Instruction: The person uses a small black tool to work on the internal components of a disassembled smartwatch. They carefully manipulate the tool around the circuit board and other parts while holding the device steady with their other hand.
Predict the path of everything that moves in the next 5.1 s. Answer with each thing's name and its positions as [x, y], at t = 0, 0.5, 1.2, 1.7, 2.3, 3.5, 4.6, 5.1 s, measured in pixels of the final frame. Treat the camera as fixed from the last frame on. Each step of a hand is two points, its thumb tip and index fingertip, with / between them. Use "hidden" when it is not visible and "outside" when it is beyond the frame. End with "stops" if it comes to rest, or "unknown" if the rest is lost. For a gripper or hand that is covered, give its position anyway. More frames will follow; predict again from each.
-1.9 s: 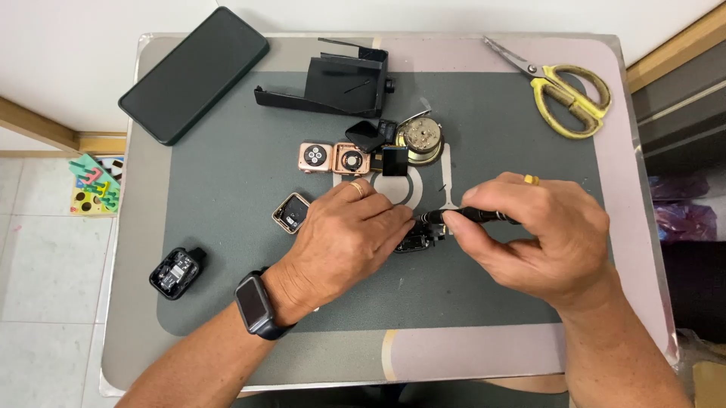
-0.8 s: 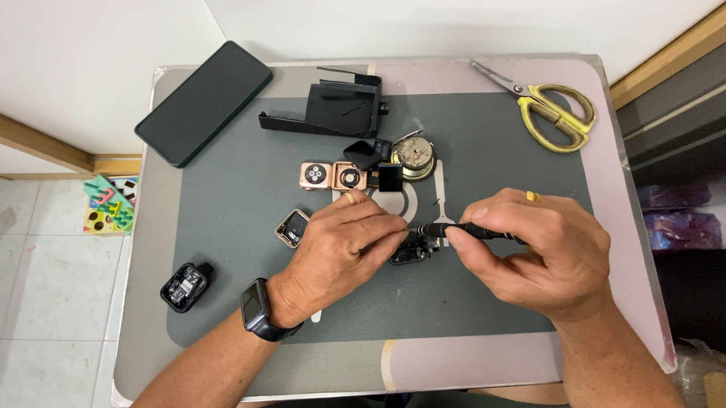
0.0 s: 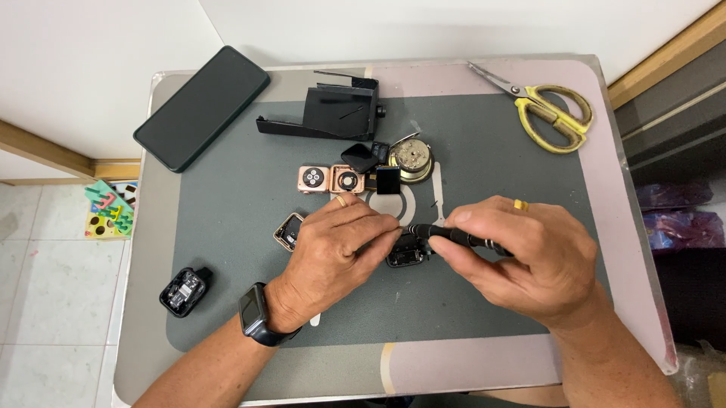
small black precision screwdriver: [457, 236] [464, 232] [459, 232] [461, 227] [442, 233] [436, 236] [429, 235] [559, 245]
left hand: [402, 225]/[398, 226] [400, 225]/[399, 221] [402, 227]/[400, 225] [405, 248]/[394, 200] [402, 273]/[392, 228] [403, 273]/[397, 230] [403, 271]/[398, 232] [500, 290]/[502, 251]
right hand: [434, 234]/[466, 219] [447, 232]/[478, 225] [443, 232]/[472, 218] [437, 225]/[460, 208] [426, 226]/[430, 217] [425, 226]/[423, 220] [408, 237]/[408, 206] [532, 250]/[539, 217]

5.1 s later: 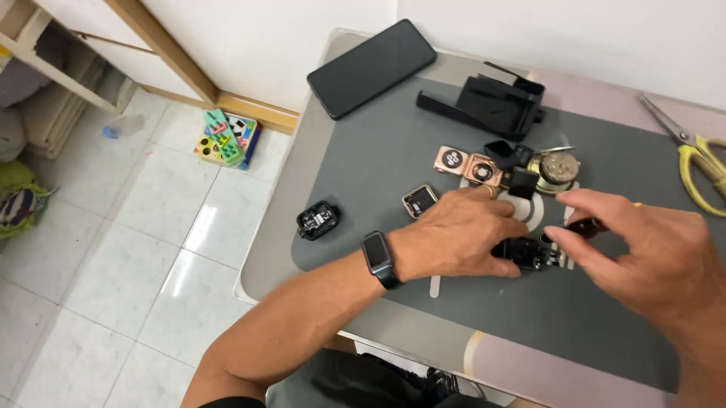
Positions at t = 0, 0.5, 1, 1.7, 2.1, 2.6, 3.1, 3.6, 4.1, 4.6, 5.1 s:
small black precision screwdriver: [583, 227] [492, 212] [460, 209] [455, 212] [460, 218] [451, 208] [476, 206] [465, 219] [448, 222] [453, 218] hidden
left hand: [517, 273]/[521, 235] [443, 257]/[445, 211] [427, 251]/[427, 212] [426, 249]/[411, 221] [420, 253]/[431, 203] [419, 251]/[407, 220] [429, 256]/[422, 221] [427, 260]/[429, 218] [425, 254]/[418, 219] [428, 255]/[427, 214] [427, 254]/[422, 223]
right hand: [554, 232]/[564, 199] [475, 211]/[471, 182] [447, 204]/[436, 181] [433, 207]/[434, 185] [439, 209]/[428, 190] [442, 213]/[429, 171] [461, 203]/[454, 172] [445, 212]/[444, 193] [456, 208]/[435, 194] [457, 202]/[439, 199] [476, 199]/[447, 189]

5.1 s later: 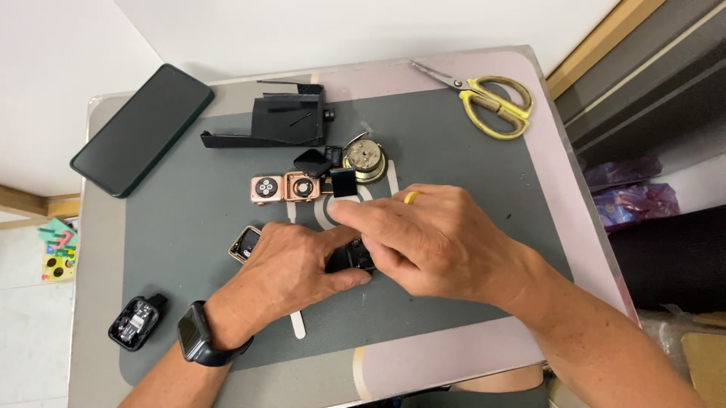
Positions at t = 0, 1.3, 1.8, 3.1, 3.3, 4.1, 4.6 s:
right hand: [382, 214]/[342, 211] [372, 231]/[334, 217] [377, 226]/[336, 209] [363, 225]/[344, 192] [375, 229]/[338, 208] [368, 219]/[344, 201] [362, 221]/[338, 211]

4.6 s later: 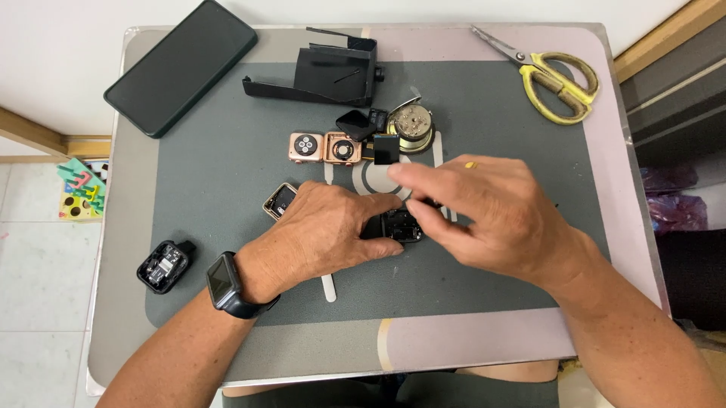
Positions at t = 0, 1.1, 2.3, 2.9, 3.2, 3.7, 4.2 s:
right hand: [414, 190]/[398, 173] [422, 190]/[400, 172] [420, 180]/[419, 181] [435, 191]/[406, 188] [439, 188]/[404, 185] [431, 197]/[401, 193] [433, 187]/[407, 182]

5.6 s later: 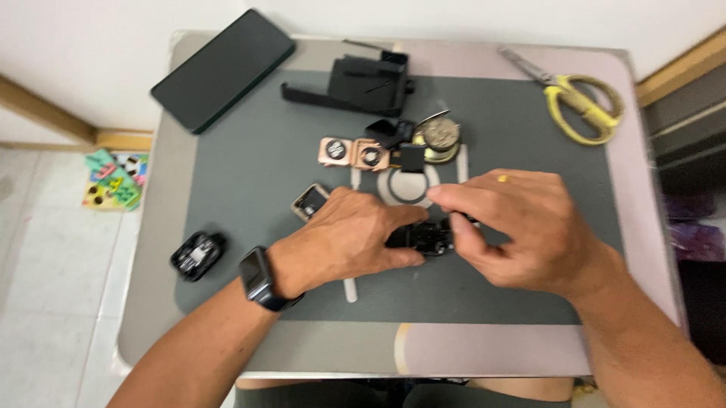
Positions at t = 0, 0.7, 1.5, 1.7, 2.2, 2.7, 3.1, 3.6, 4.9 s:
left hand: [414, 260]/[415, 227] [417, 260]/[419, 224] [418, 261]/[423, 221] stops
right hand: [462, 207]/[436, 195] [458, 205]/[436, 201] [445, 201]/[441, 192] [454, 204]/[434, 201] [439, 209]/[440, 193] [456, 210]/[431, 205] [448, 208]/[432, 203] [449, 203]/[436, 196] [442, 206]/[440, 194]

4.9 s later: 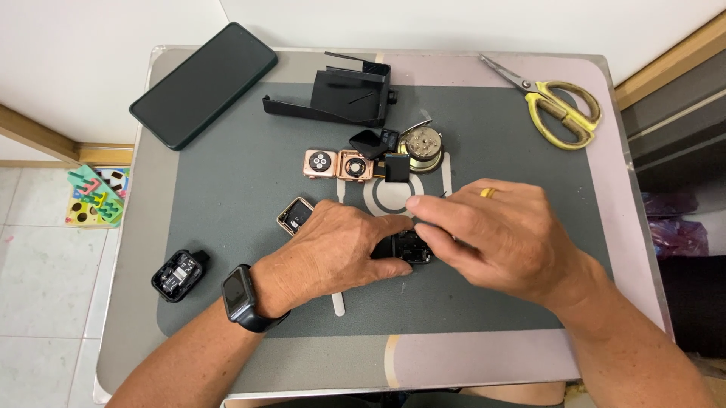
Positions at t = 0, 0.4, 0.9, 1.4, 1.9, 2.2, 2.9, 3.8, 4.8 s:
small black precision screwdriver: [437, 230] [431, 233] [426, 223] [439, 229] [453, 235] hidden hidden [444, 224] [444, 223]

